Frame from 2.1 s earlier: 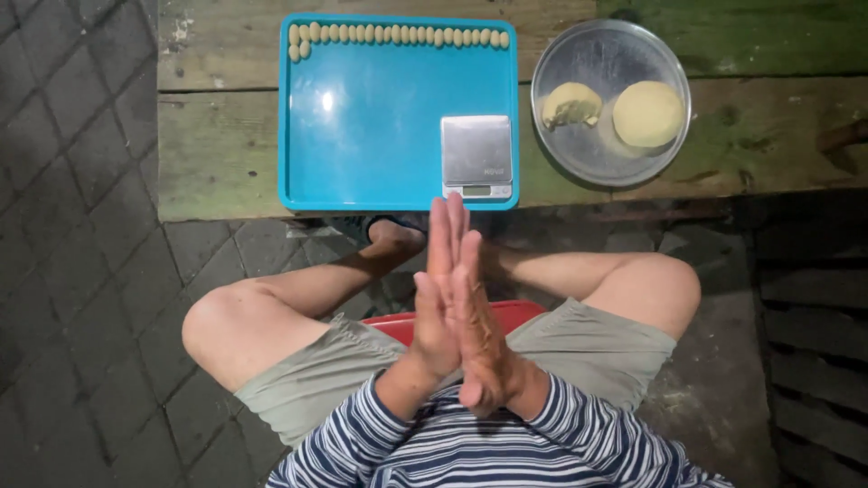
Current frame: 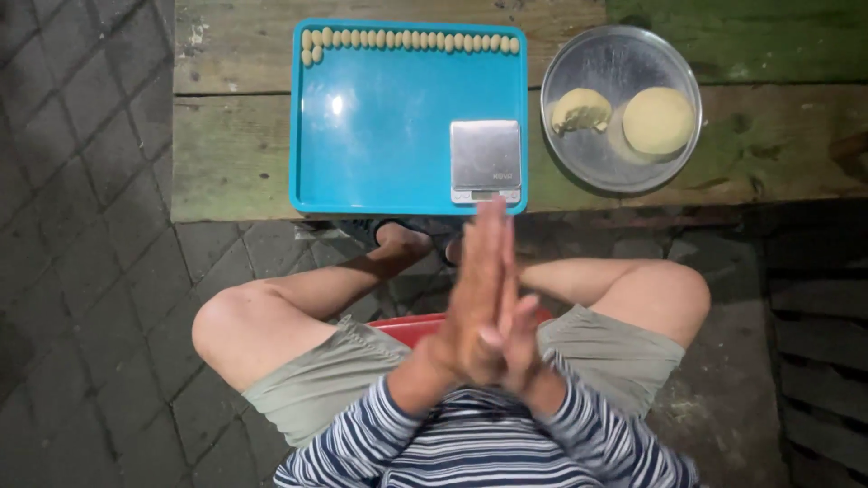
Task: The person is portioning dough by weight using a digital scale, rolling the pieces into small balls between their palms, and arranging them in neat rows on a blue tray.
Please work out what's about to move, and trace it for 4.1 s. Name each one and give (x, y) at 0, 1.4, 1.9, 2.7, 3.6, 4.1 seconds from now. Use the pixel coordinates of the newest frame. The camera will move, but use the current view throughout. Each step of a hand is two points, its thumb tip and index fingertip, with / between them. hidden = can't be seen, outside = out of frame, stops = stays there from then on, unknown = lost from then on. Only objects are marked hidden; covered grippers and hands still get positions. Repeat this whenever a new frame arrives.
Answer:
left hand: (494, 337)/(503, 226) (545, 386)/(556, 281) (522, 322)/(526, 226) (538, 361)/(529, 242) (546, 366)/(540, 245) (548, 371)/(550, 241)
right hand: (540, 298)/(505, 230) (544, 289)/(501, 228) (525, 284)/(481, 232) (577, 266)/(500, 217) (552, 267)/(485, 228) (562, 261)/(489, 228)

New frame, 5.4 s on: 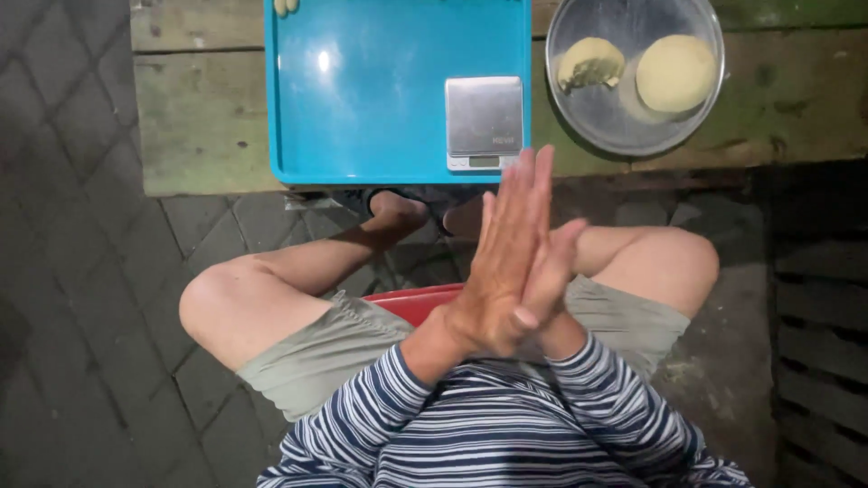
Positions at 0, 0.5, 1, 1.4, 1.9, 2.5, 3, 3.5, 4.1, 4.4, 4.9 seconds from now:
left hand: (520, 310)/(530, 183) (416, 197)/(483, 170) (422, 208)/(490, 185) (417, 202)/(485, 185) (438, 236)/(506, 212) (421, 208)/(486, 190) (445, 223)/(508, 206) (446, 226)/(506, 202) (512, 254)/(494, 180) (488, 190)/(460, 119) (464, 202)/(461, 181)
right hand: (573, 234)/(538, 169) (440, 372)/(418, 260) (448, 345)/(423, 233) (434, 362)/(414, 248) (437, 338)/(421, 229) (430, 359)/(414, 252) (445, 341)/(423, 234) (460, 300)/(456, 197) (548, 237)/(520, 185) (549, 216)/(470, 187) (517, 147)/(441, 137)

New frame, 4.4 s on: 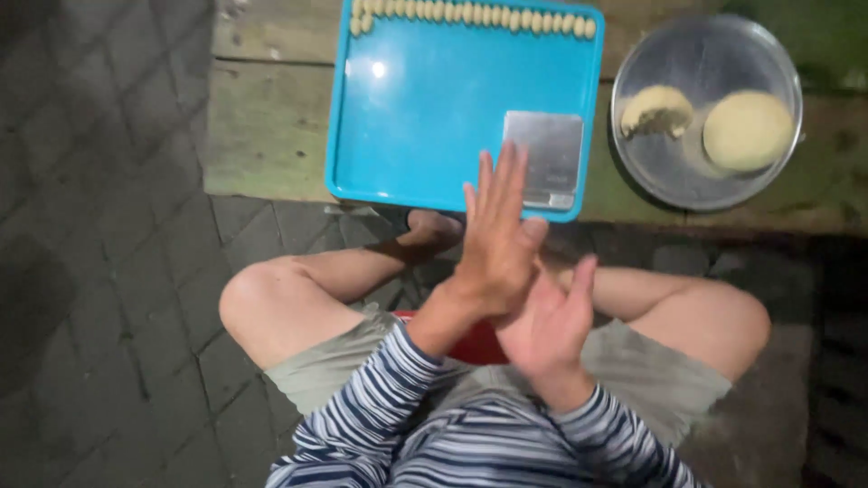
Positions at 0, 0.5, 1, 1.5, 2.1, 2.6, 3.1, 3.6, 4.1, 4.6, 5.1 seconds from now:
torn dough lump: (656, 113) (656, 113) (656, 113) (656, 113) (656, 113) (656, 113) (656, 113) (656, 113) (658, 103) (650, 120) (666, 94)
left hand: (538, 228)/(517, 154) (510, 236)/(510, 215) (383, 50)/(384, 46) (375, 16)/(369, 14) (257, 181)/(262, 185) (335, 238)/(335, 232) (343, 239)/(341, 233) (348, 241)/(341, 235) stops
right hand: (598, 259)/(516, 217) (572, 187)/(493, 166) (562, 205)/(518, 174) (549, 240)/(519, 219) (660, 184)/(658, 176) (676, 120)/(689, 103) (669, 127)/(672, 122) (669, 134)/(676, 136) (701, 130)/(706, 136) (676, 153)/(681, 145) (656, 168)/(650, 141)

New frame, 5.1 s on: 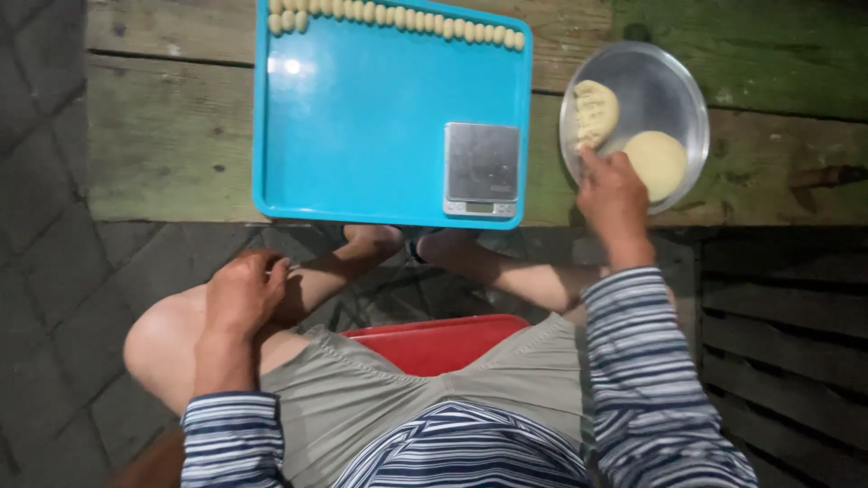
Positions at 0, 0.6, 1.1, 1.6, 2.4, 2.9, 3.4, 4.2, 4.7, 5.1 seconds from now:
small pinched dough piece: hidden (488, 171) (461, 192) (461, 192) (462, 192) (468, 174) stops
torn dough lump: (594, 113) (604, 130) stops
left hand: (286, 265)/(279, 259) (286, 267)/(279, 261) (286, 269)/(280, 263) (312, 265)/(306, 258) stops
right hand: (586, 179)/(581, 154) (490, 171)/(492, 166) (547, 182)/(546, 170) (571, 195)/(579, 183) (475, 199)/(474, 189) (478, 177)/(477, 167) (585, 194)/(583, 193) (573, 167)/(594, 134) (591, 175)/(602, 173) (593, 181)/(600, 184)

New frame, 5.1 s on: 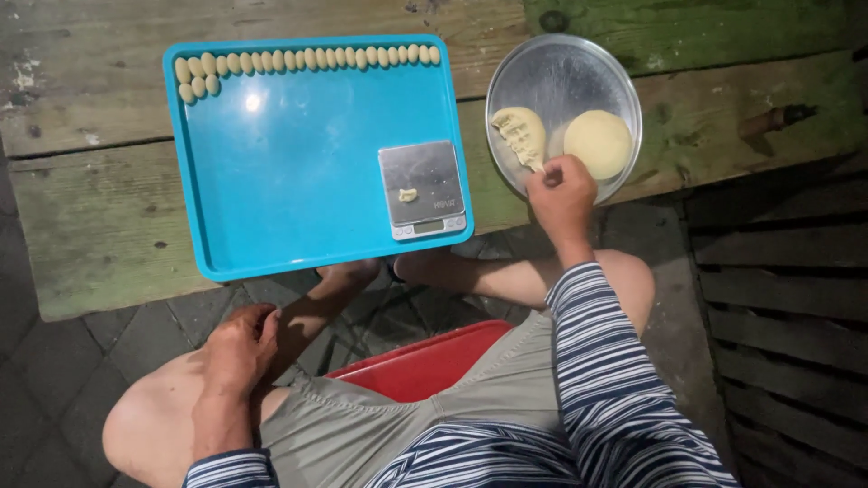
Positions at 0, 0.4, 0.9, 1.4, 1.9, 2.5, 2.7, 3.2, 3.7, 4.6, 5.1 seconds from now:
small pinched dough piece: (407, 195) (407, 195) (407, 195) (405, 193) (409, 194) (417, 187) (417, 187) (426, 188) (418, 178) (418, 172) (431, 180)
right hand: (538, 175)/(544, 177) (554, 178)/(560, 175) (419, 183)/(415, 182) (404, 194)/(403, 189) (415, 198)/(407, 192) (442, 195)/(430, 196) (427, 197)/(423, 177) (422, 193)/(427, 181) (436, 178)/(433, 167) (448, 192)/(425, 179) (547, 147)/(555, 133)

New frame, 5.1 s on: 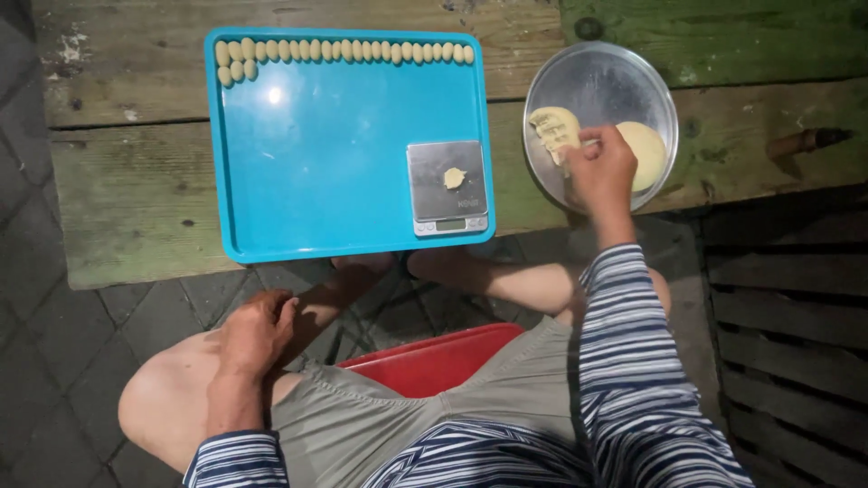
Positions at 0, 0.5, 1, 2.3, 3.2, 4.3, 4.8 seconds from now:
small pinched dough piece: (454, 178) (446, 174) hidden (441, 340) stops
left hand: (295, 303)/(288, 295) (295, 300)/(290, 293) (430, 330)/(432, 317) (456, 376)/(457, 368) (457, 386)/(463, 386) (463, 388)/(462, 375) (458, 386)/(458, 371)
right hand: (573, 152)/(582, 138) (450, 182)/(450, 172) (434, 308)/(433, 310) (458, 384)/(452, 368) (457, 344)/(456, 341) (462, 364)/(461, 368) (458, 361)/(455, 349)

